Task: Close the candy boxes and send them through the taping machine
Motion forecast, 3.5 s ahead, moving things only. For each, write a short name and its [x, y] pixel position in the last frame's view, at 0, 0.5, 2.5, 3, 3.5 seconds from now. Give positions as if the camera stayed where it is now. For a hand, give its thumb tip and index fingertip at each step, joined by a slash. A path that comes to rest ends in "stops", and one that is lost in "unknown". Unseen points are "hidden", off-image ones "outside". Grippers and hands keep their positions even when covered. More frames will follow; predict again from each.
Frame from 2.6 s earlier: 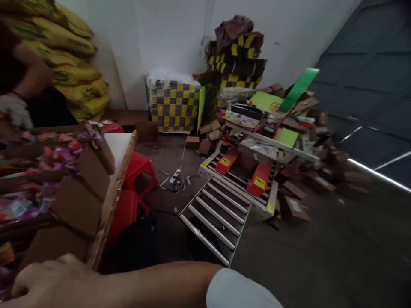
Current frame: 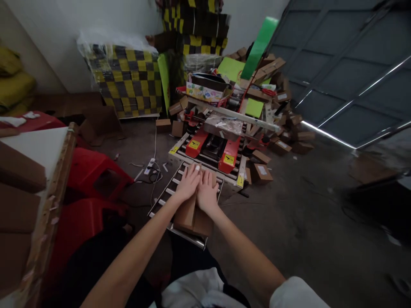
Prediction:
cardboard candy box: [196, 204] [198, 191] hidden hidden hidden
cardboard candy box: [12, 257] [12, 257] [192, 195] [194, 200] [197, 194]
left hand: [196, 169]/[199, 163] [198, 169]/[198, 164] [196, 201]/[192, 182] [196, 190]/[200, 178] [186, 184]/[188, 165]
right hand: [198, 184]/[199, 171] [184, 220]/[189, 191] [209, 178]/[206, 180] [204, 170]/[205, 171] [198, 191]/[199, 178]

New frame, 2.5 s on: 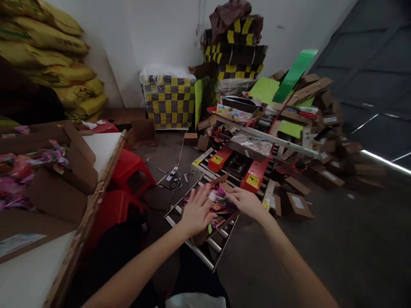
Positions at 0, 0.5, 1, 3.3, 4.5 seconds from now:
cardboard candy box: [32, 205] [32, 205] [32, 205] [209, 210] [201, 213]
left hand: [212, 215]/[210, 195] [214, 204]/[219, 193] [204, 195]/[209, 178] [180, 208]/[175, 197] unknown
right hand: [228, 195]/[224, 197] [224, 187]/[224, 188] [215, 206]/[218, 193] [239, 191]/[229, 187] [221, 180]/[217, 179]

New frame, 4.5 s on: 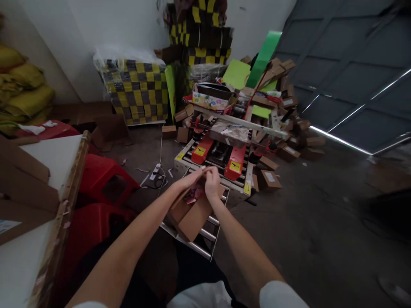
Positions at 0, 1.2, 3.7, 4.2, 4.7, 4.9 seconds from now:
cardboard candy box: [191, 208] [210, 212] hidden hidden hidden hidden
cardboard candy box: [19, 201] [19, 201] [29, 224] [203, 200] [205, 196] [199, 196]
right hand: [207, 171]/[203, 171] [210, 201]/[209, 187] [139, 204]/[129, 190] [235, 193]/[235, 181] [236, 190]/[238, 189] [228, 193]/[222, 192]

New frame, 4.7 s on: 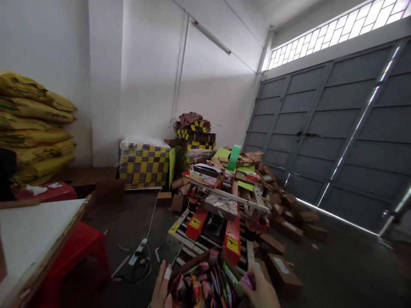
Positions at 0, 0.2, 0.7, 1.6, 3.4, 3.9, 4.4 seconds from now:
cardboard candy box: [205, 284] [200, 285] [205, 288] [198, 296] [203, 272] [201, 299] outside
left hand: [163, 290]/[163, 267] [164, 290]/[167, 265] [184, 289]/[195, 272] [186, 272]/[183, 263] unknown
right hand: [241, 282]/[242, 281] [232, 286]/[225, 283] [216, 306]/[212, 304] [202, 263]/[201, 265] [209, 265]/[206, 248] outside/[204, 283] outside/[204, 290]

